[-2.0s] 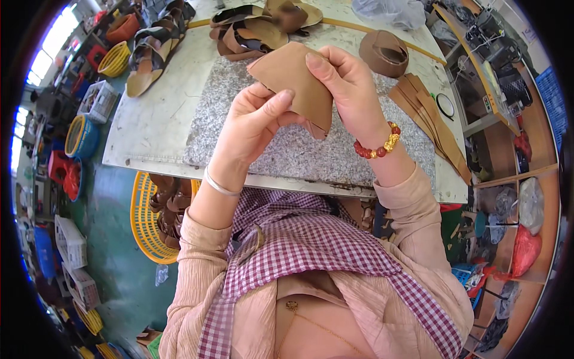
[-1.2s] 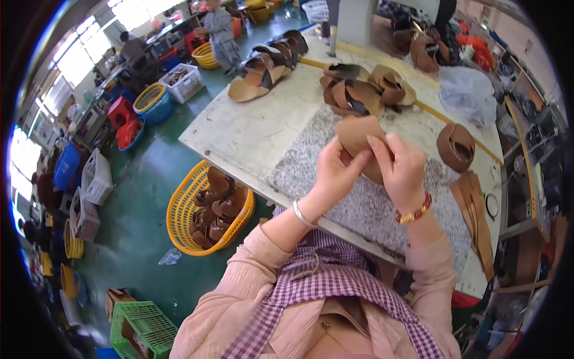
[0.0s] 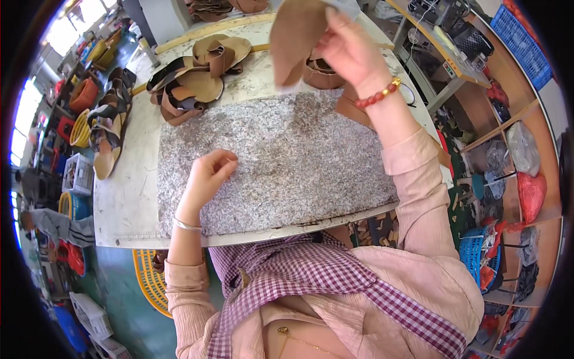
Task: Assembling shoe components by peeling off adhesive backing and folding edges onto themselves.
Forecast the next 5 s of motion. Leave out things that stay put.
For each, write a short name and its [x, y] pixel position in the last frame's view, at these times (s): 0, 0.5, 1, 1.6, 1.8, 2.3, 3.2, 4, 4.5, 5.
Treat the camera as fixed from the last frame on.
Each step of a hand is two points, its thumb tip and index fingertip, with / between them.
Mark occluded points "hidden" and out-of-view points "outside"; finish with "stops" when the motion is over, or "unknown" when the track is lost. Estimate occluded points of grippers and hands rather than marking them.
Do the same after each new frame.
brown leather shoe upper: [296, 38] [325, 64] stops
stack of nested black and tan shoe uppers: [111, 118] [111, 118] [111, 118] [105, 125] [98, 145] [114, 183] [124, 181] [124, 190] stops
tan shoe upper with black and grey heel band: [107, 154] [107, 154] [107, 154] [104, 150] [96, 174] [88, 213] [57, 244] [209, 154] [223, 155] [229, 162]
tan shoe upper with black and grey heel band: hidden hidden hidden hidden hidden hidden [105, 213] [113, 223] stops
left hand: [232, 164]/[234, 162] [233, 177]/[233, 172] [135, 160]/[126, 150] [114, 166]/[104, 164] [105, 171]/[95, 170] [105, 215]/[100, 209] [54, 238]/[47, 228] [236, 192]/[232, 169] [240, 197]/[240, 182] [240, 202]/[235, 193]
right hand: [322, 12]/[309, 7] [346, 84]/[358, 62] [221, 69]/[220, 48] [104, 114]/[110, 113] [101, 136]/[103, 136] [102, 230]/[87, 226] [117, 189]/[116, 166] [256, 157]/[235, 141] [259, 190]/[253, 176] [386, 111]/[393, 111]

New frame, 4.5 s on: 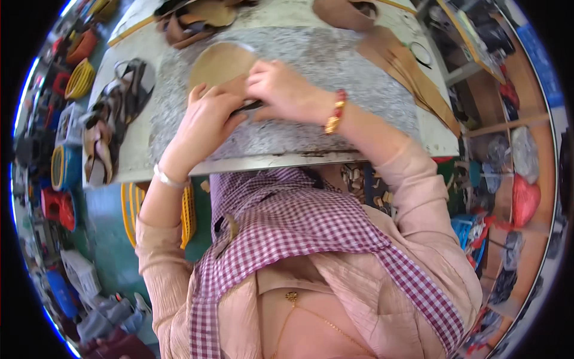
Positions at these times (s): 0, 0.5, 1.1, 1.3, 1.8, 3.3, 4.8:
tan shoe upper with black and grey heel band: [226, 76] [233, 84] [232, 91] [232, 91] [223, 92] [224, 94] [238, 118]
brown leather lining strip: hidden [388, 58] [322, 115] [294, 172] [239, 148] [237, 144] [256, 165]
left hand: [240, 121]/[241, 105] [239, 128]/[234, 117] [270, 162]/[264, 127] [273, 186]/[282, 174] [217, 143]/[216, 143] [216, 137]/[214, 139] [240, 158]/[241, 157]
right hand: [260, 118]/[256, 102] [399, 66]/[406, 67] [355, 83]/[353, 67] [297, 125]/[288, 90] [253, 131]/[261, 128] [252, 131]/[256, 128] [275, 155]/[283, 149]

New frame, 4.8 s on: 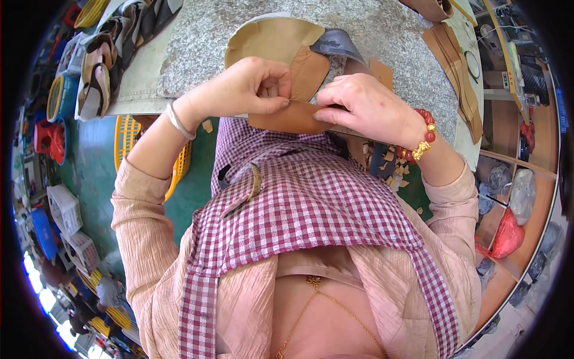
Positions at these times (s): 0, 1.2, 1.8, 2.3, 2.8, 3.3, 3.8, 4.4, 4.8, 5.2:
tan shoe upper with black and grey heel band: [289, 58] [289, 30] [285, 37] [282, 38] [279, 46] [274, 46] [274, 48] [276, 57] stops
brown leather lining strip: [294, 118] [331, 80] [304, 99] [292, 97] [288, 105] [282, 105] [281, 109] [276, 121] [291, 110] [294, 110]
left hand: [277, 105]/[279, 104] [312, 88]/[312, 70] [277, 94]/[272, 88] [276, 90]/[269, 88] [267, 101]/[270, 94] [256, 97]/[262, 91] [265, 105]/[263, 102] [264, 116]/[273, 112] [270, 109]/[275, 104] [269, 114]/[274, 110]
right hand: [322, 114]/[331, 110] [339, 69]/[353, 67] [321, 88]/[329, 84] [307, 86]/[317, 87] [311, 97]/[331, 97] [309, 96]/[323, 94] [303, 101]/[307, 94] [297, 108]/[303, 100] [311, 105]/[321, 100] [307, 98]/[321, 91]

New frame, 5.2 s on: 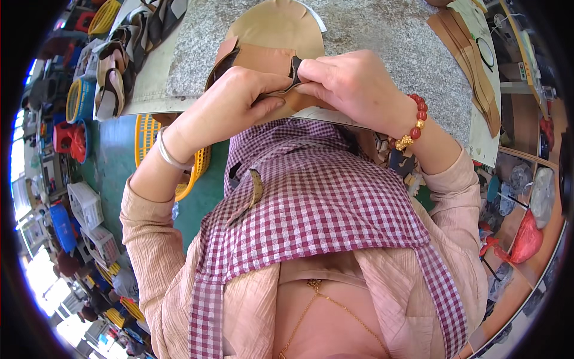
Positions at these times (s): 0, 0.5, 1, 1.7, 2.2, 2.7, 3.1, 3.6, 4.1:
tan shoe upper with black and grey heel band: [271, 52] [270, 53] [270, 54] [266, 59] [267, 61] [269, 61] [263, 52] [264, 32] [271, 21]
brown leather lining strip: [291, 103] [296, 107] [295, 109] [287, 115] [294, 110] [297, 105] [288, 94] [269, 78] [274, 54]
left hand: [268, 108]/[272, 104] [283, 100]/[285, 95] [280, 109]/[286, 102] [282, 115]/[294, 85] [283, 117]/[296, 81] [286, 109]/[295, 82] [285, 94]/[290, 68] [257, 107]/[243, 110] [239, 86]/[228, 75]
right hand: [304, 90]/[316, 82] [308, 96]/[308, 91] [307, 95]/[311, 91] [303, 101]/[302, 94] [302, 96]/[307, 87] [307, 86]/[312, 79] [312, 52]/[316, 49] [296, 29]/[280, 25] [316, 55]/[309, 47]

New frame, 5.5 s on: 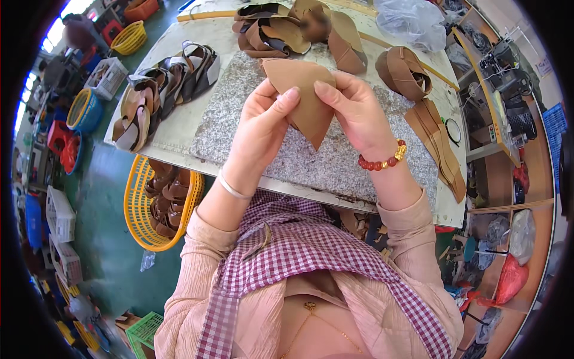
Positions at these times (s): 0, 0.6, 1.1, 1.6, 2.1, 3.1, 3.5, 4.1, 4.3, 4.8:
tan shoe upper with black and grey heel band: [300, 94] [304, 132] [357, 115] [349, 95] [355, 104] [359, 110] [362, 113] [341, 106] [331, 114] [313, 128]
brown leather lining strip: [309, 112] [309, 72] [303, 100] [300, 118] [301, 117] [297, 105] [304, 100] [289, 107] [288, 114] [270, 104]
left hand: [293, 94]/[293, 70] [283, 82]/[277, 78] [327, 102]/[344, 62] [273, 121]/[283, 115] [286, 141]/[296, 131] [287, 142]/[297, 132] [291, 139]/[297, 132] [270, 122]/[281, 111] [263, 123]/[276, 114] [247, 126]/[254, 120]
right hand: [312, 92]/[307, 84] [329, 83]/[321, 80] [385, 100]/[371, 97] [315, 129]/[315, 123] [317, 133]/[317, 131] [307, 119]/[308, 115] [314, 114]/[312, 108] [306, 141]/[302, 120] [303, 143]/[301, 123] [279, 128]/[276, 116]

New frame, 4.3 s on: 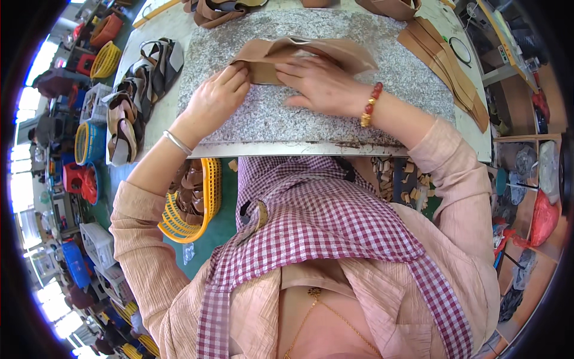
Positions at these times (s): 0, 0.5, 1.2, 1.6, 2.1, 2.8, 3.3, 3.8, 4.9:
tan shoe upper with black and grey heel band: [305, 56] [292, 75] [267, 43] [270, 60] [302, 66] outside outside stops
brown leather lining strip: [262, 70] [238, 67] hidden hidden hidden hidden hidden hidden hidden
tan shoe upper with black and grey heel band: [122, 131] [122, 131] [122, 131] [122, 131] [122, 131] [122, 131] [101, 154] [206, 17] [277, 37]
left hand: [238, 89]/[249, 75] [224, 97]/[229, 88] [288, 66]/[287, 55] [279, 97]/[284, 68] [318, 73]/[324, 52] [305, 34]/[302, 19] [86, 145]/[85, 141] [158, 25]/[174, 1] [289, 83]/[279, 69]
right hand: [286, 96]/[280, 75] [253, 88]/[249, 76] [312, 56]/[313, 51] [305, 85]/[305, 77] [348, 92]/[355, 81] [414, 20]/[417, 11] [351, 25]/[344, 15] [318, 44]/[311, 17] [441, 45]/[446, 45]

